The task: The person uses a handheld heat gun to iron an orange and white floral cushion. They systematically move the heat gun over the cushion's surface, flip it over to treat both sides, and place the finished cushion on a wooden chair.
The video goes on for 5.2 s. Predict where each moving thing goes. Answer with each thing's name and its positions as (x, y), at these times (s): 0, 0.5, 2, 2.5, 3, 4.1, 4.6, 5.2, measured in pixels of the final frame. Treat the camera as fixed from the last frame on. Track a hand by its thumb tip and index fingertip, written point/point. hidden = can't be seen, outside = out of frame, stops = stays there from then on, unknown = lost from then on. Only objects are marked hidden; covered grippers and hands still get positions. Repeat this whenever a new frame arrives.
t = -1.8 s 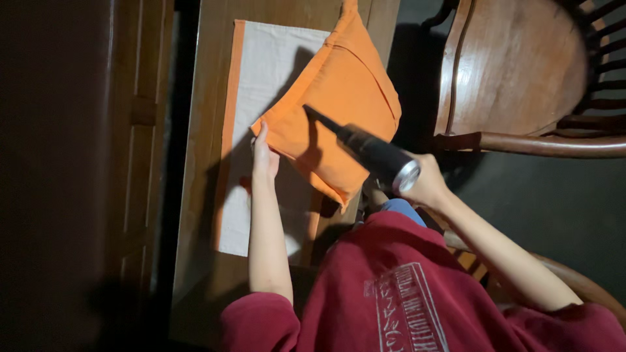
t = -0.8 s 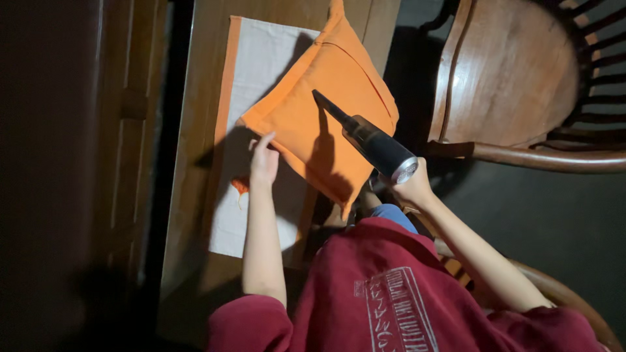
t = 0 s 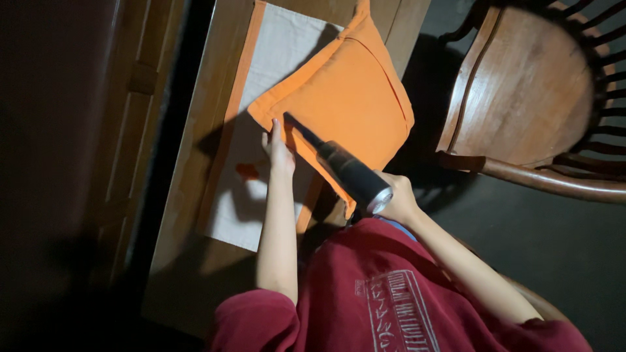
orange and white floral cushion: (338, 108) (334, 106) (343, 96) (353, 93) (350, 94) (346, 89) (347, 94) (347, 99)
black handheld heat gun: (352, 176) (358, 180) (357, 155) (340, 162) (338, 162) (375, 140) (361, 158) (369, 168)
left hand: (275, 121)/(267, 127) (267, 126)/(265, 123) (273, 124)/(270, 127) (290, 112)/(300, 118) (292, 104)/(301, 105) (290, 111)/(296, 109) (289, 121)/(300, 115) (291, 128)/(303, 120)
right hand: (367, 201)/(370, 184) (374, 205)/(376, 184) (366, 182)/(373, 171) (353, 185)/(359, 175) (350, 186)/(352, 168) (375, 168)/(385, 161) (367, 183)/(373, 161) (376, 192)/(379, 169)

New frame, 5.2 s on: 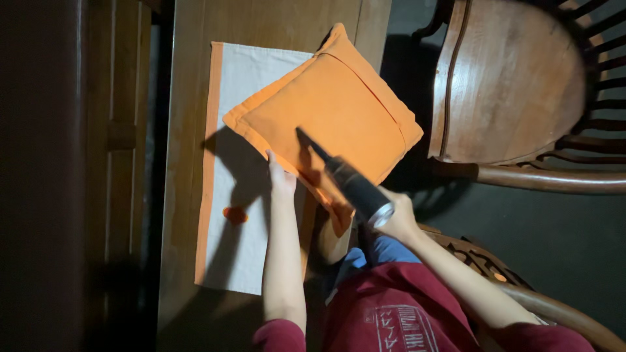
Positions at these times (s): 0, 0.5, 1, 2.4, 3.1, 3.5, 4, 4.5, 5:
orange and white floral cushion: (325, 124) (322, 120) (324, 110) (452, 132) outside outside outside outside outside
black handheld heat gun: (357, 189) (347, 198) (365, 170) (519, 268) outside outside outside outside outside
left hand: (268, 151)/(280, 144) (266, 145)/(280, 136) (265, 139)/(272, 137) (393, 159)/(405, 145) outside outside outside outside outside
right hand: (365, 213)/(367, 190) (361, 218)/(365, 206) (375, 194)/(375, 176) (488, 300)/(505, 293) outside outside outside outside outside

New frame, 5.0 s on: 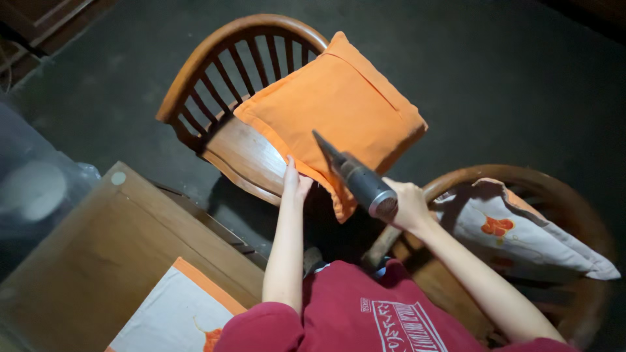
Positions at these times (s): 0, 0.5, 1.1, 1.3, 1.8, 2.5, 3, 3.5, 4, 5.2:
orange and white floral cushion: (333, 119) (336, 112) (341, 111) (337, 116) (339, 119) (311, 123) (303, 122) (305, 122) (303, 120) (306, 108)
black handheld heat gun: (363, 183) (374, 174) (379, 164) (397, 143) (365, 147) (361, 173) (342, 189) (349, 186) (363, 156) (375, 172)
left hand: (288, 156)/(303, 147) (286, 146)/(303, 135) (287, 150)/(303, 139) (286, 155)/(302, 146) (309, 178)/(315, 174) (279, 164)/(278, 159) (271, 162)/(280, 155) (268, 163)/(277, 155) (264, 162)/(279, 153) (260, 144)/(275, 133)
right hand: (374, 208)/(379, 190) (388, 196)/(391, 177) (391, 184)/(394, 165) (399, 165)/(410, 156) (373, 169)/(384, 160) (373, 197)/(381, 186) (358, 207)/(351, 187) (365, 204)/(363, 186) (372, 182)/(379, 171) (389, 196)/(394, 185)

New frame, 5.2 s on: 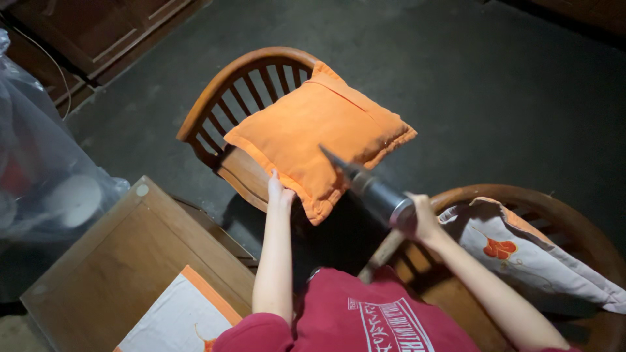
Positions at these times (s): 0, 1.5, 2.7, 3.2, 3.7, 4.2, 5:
orange and white floral cushion: (318, 137) (320, 131) (324, 147) (324, 142) (333, 153) (307, 180) (295, 185)
black handheld heat gun: (378, 196) (355, 202) (336, 153) (323, 158) (333, 158) (358, 208) (332, 223)
left hand: (273, 167)/(288, 158) (281, 157)/(296, 148) (282, 185)/(294, 178) (305, 201)/(313, 198) (311, 207)/(320, 215) (289, 217)/(297, 218) (272, 219)/(281, 218)
right hand: (390, 219)/(395, 209) (369, 223)/(370, 206) (348, 179)/(349, 152) (340, 179)/(337, 158) (343, 176)/(345, 161) (369, 234)/(373, 229) (352, 241)/(345, 223)

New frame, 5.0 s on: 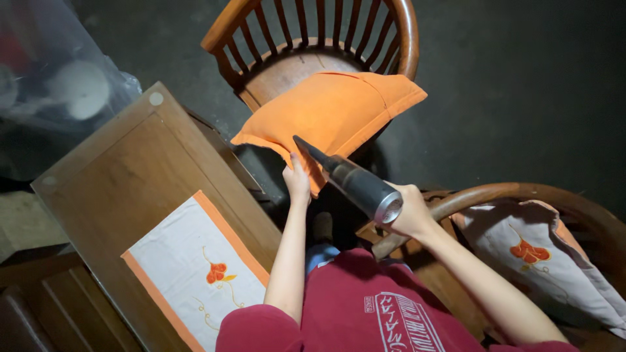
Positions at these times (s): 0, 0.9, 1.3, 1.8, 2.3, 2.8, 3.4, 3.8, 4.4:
orange and white floral cushion: (325, 119) (328, 119) (332, 118) (330, 118) (330, 122) (330, 126) (313, 132) (311, 132) (308, 132)
black handheld heat gun: (360, 187) (369, 193) (368, 191) (383, 192) (388, 183) (389, 186) (387, 180) (379, 179) (371, 167)
left hand: (292, 154)/(300, 153) (283, 151)/(300, 151) (285, 150)/(299, 146) (285, 151)/(296, 145) (285, 149)/(296, 145) (292, 147)/(304, 147) (299, 141)/(306, 142) (301, 141)/(308, 141) (304, 140)/(311, 143)
right hand: (376, 213)/(375, 191) (379, 223)/(385, 202) (378, 223)/(383, 198) (396, 218)/(399, 198) (394, 211)/(403, 200) (401, 212)/(406, 198) (395, 206)/(403, 196) (386, 204)/(393, 193) (376, 194)/(383, 174)

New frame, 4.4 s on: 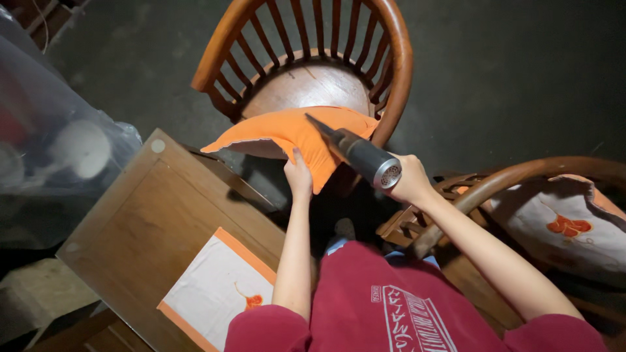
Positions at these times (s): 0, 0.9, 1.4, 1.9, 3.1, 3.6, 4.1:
orange and white floral cushion: (296, 139) (298, 150) (291, 132) (290, 137) (291, 156) (287, 156) (286, 157)
black handheld heat gun: (365, 157) (404, 146) (358, 142) (328, 143) (324, 116) (294, 105) (291, 98)
left hand: (295, 148)/(302, 148) (270, 145)/(283, 141) (277, 104)/(280, 102) (245, 150)/(225, 156) (263, 122)/(266, 126) (258, 123)/(261, 124) (257, 124)/(259, 126)
right hand: (376, 181)/(378, 160) (390, 173)/(399, 169) (339, 161)/(352, 158) (312, 158)/(324, 156) (317, 132)/(326, 126) (304, 113)/(309, 109) (299, 109)/(305, 105)

